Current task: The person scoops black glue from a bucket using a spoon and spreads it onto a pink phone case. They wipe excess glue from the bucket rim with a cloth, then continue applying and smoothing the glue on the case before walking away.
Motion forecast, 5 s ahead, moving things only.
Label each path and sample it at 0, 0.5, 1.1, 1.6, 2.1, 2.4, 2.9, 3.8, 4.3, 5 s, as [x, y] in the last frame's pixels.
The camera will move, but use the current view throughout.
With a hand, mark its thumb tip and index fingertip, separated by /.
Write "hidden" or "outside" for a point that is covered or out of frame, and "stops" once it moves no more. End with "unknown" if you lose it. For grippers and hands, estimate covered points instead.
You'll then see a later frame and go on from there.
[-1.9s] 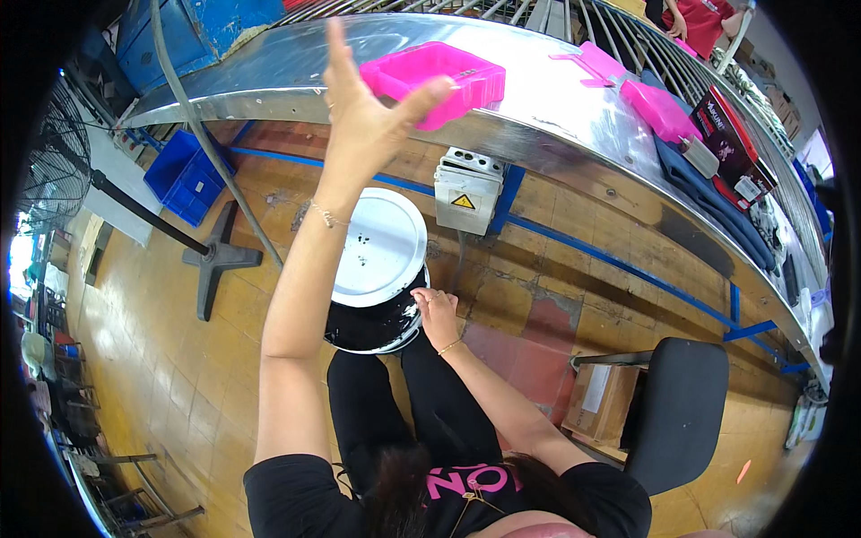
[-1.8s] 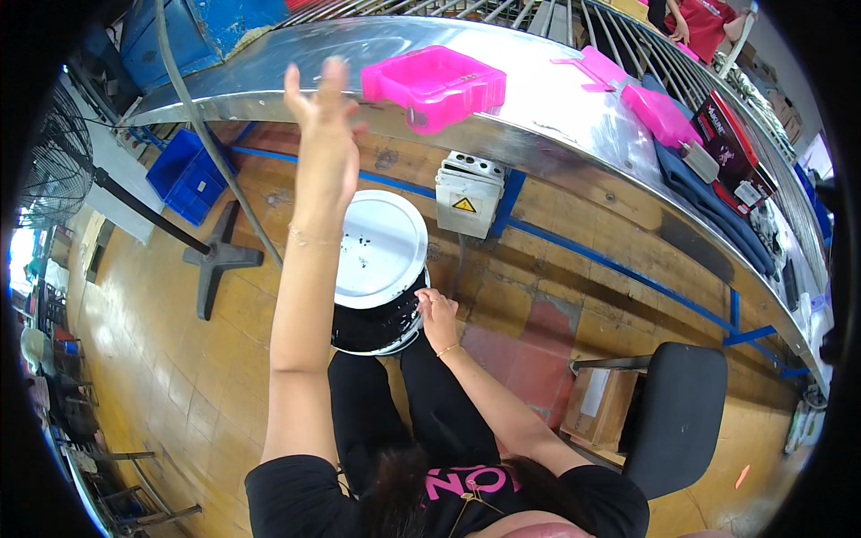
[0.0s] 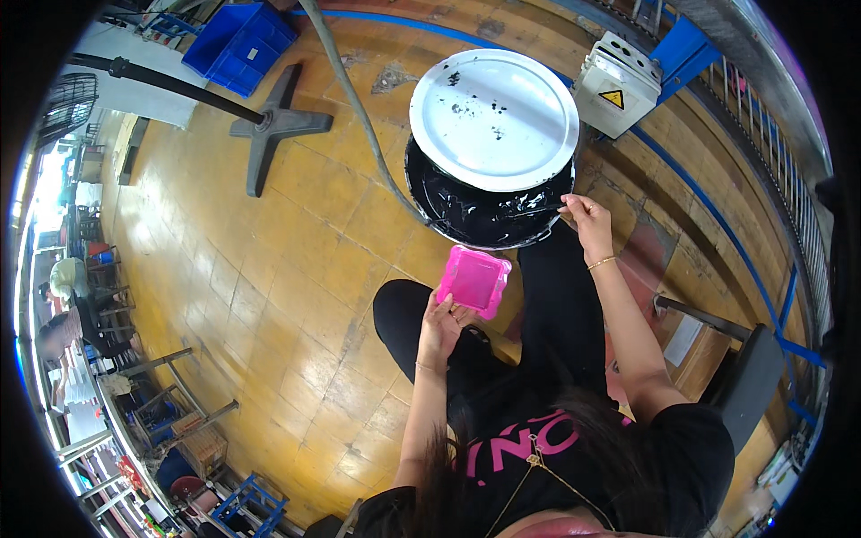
black long-handled spoon: [530, 213] [529, 211] [500, 277] [554, 205] [523, 204] [521, 207] [522, 252] [543, 197] [524, 211] [539, 210]
right hand: [569, 195]/[561, 198] [589, 199]/[581, 199] [528, 299]/[533, 291] [604, 190]/[596, 189] [555, 189]/[548, 191] [578, 193]/[571, 194] [576, 237]/[573, 235] [579, 187]/[579, 187] [562, 193]/[556, 195] [603, 193]/[592, 194]

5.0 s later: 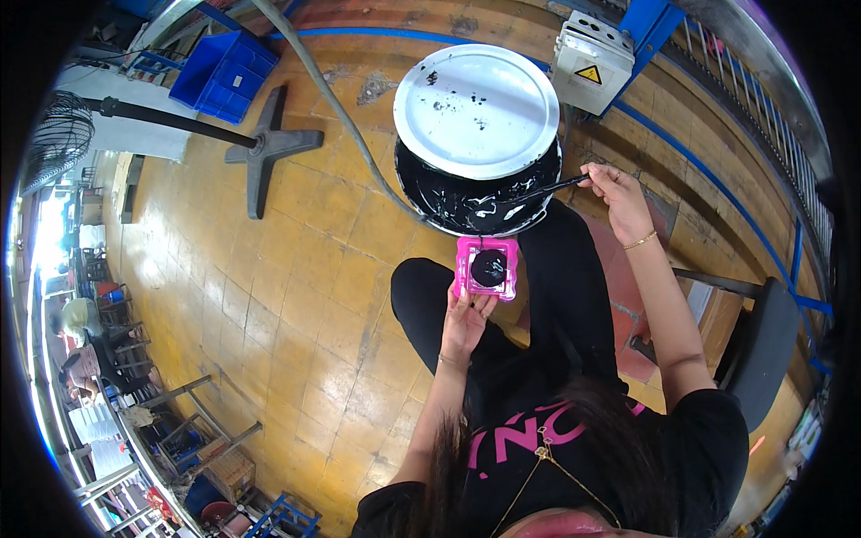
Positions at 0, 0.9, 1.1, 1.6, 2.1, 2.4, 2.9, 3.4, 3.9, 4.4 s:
black long-handled spoon: [531, 194] [539, 204] [551, 178] [519, 192] [530, 187] [531, 215] [508, 262] [545, 179] [528, 194] [528, 193]
right hand: [592, 167]/[581, 170] [592, 172]/[583, 175] [598, 156]/[591, 160] [547, 169]/[542, 172] [582, 165]/[574, 169] [587, 177]/[575, 180] [536, 262]/[539, 252] [577, 161]/[577, 160] [564, 172]/[557, 177] [586, 165]/[577, 170]

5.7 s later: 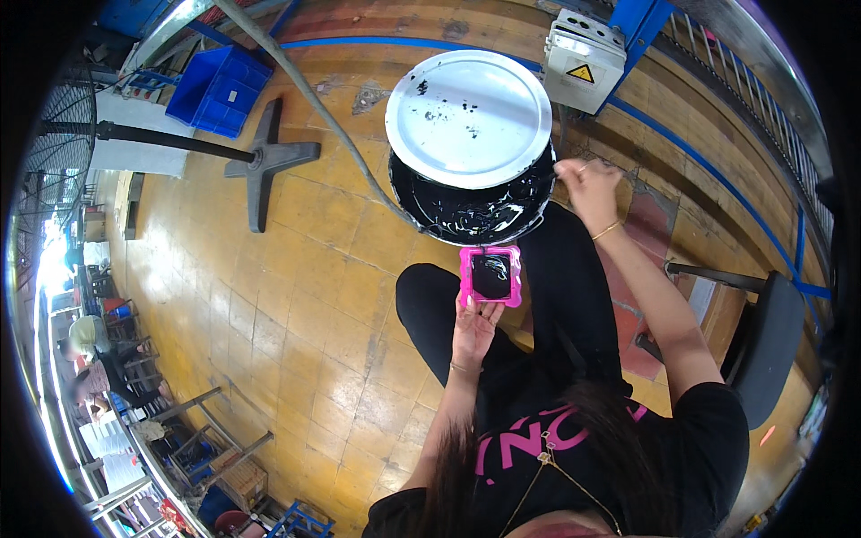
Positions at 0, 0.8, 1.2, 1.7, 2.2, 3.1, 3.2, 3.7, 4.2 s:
black long-handled spoon: [534, 183] [523, 198] [509, 268] [527, 237] [528, 199] [525, 207] [525, 214] [507, 274] [541, 179]
right hand: [561, 167]/[561, 170] [574, 169]/[567, 175] [542, 266]/[544, 261] [560, 209]/[557, 211] [551, 178]/[551, 180] [574, 172]/[566, 178] [574, 176]/[567, 181] [536, 287]/[535, 282] [573, 165]/[571, 163]

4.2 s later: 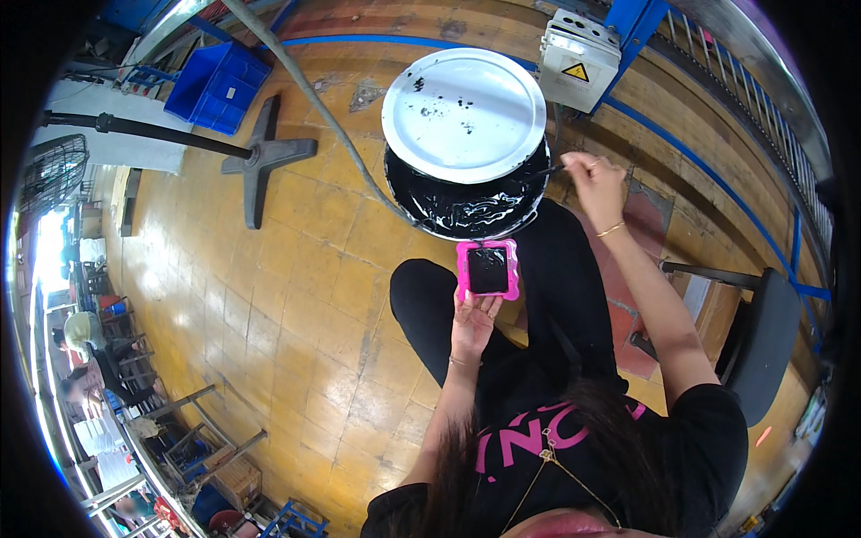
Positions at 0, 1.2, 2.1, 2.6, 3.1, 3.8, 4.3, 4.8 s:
black long-handled spoon: [537, 175] [513, 265] [507, 201] [523, 198] [510, 261] [536, 191] [516, 195] [531, 188]
right hand: [568, 161]/[566, 159] [541, 271]/[545, 264] [528, 184]/[526, 187] [565, 174]/[559, 180] [545, 250]/[546, 247] [582, 159]/[575, 163] [543, 172]/[539, 178] [571, 162]/[564, 169]

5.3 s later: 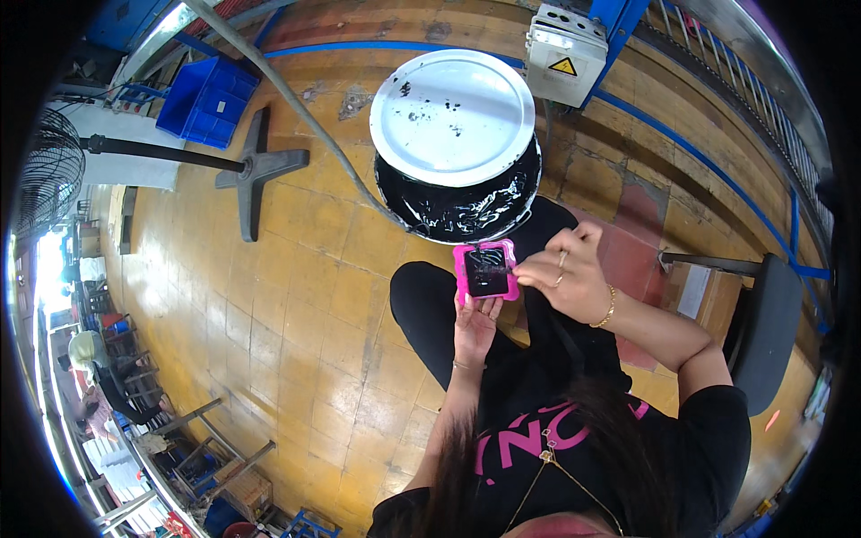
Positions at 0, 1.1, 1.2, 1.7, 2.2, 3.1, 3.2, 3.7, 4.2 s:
black long-handled spoon: [496, 270] [507, 202] [511, 200] [515, 210] [502, 268] [508, 199] [509, 198] [518, 216] [500, 267]
right hand: [524, 281]/[524, 272] [535, 182]/[533, 185] [545, 174]/[540, 181] [570, 171]/[560, 176] [533, 271]/[534, 265] [539, 172]/[535, 178] [545, 172]/[540, 178] [565, 172]/[557, 178] [533, 267]/[535, 260]

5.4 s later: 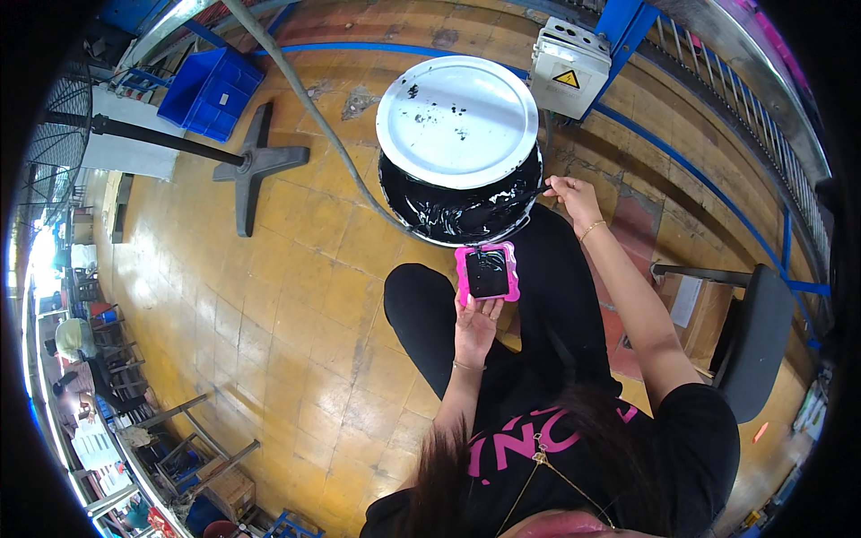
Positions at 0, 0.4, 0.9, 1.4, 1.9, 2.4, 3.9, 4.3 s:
pink square plastic tray: [486, 273] [486, 273] [488, 273] [485, 275] [479, 281] [464, 271] [734, 9] [747, 22]
black long-handled spoon: [518, 200] [525, 201] [501, 270] [536, 200] [509, 208] [507, 209] [495, 218] [484, 225]
left hand: [468, 298]/[470, 282] [468, 298]/[470, 281] [468, 297]/[471, 280] [467, 298]/[469, 281] [459, 304]/[461, 288] [424, 288]/[432, 263] unknown
right hand: [552, 177]/[545, 183] [569, 170]/[562, 176] [529, 278]/[532, 270] [581, 177]/[573, 175] [534, 196]/[537, 194] [533, 207]/[535, 206] [519, 217]/[522, 215] [508, 225]/[509, 224]

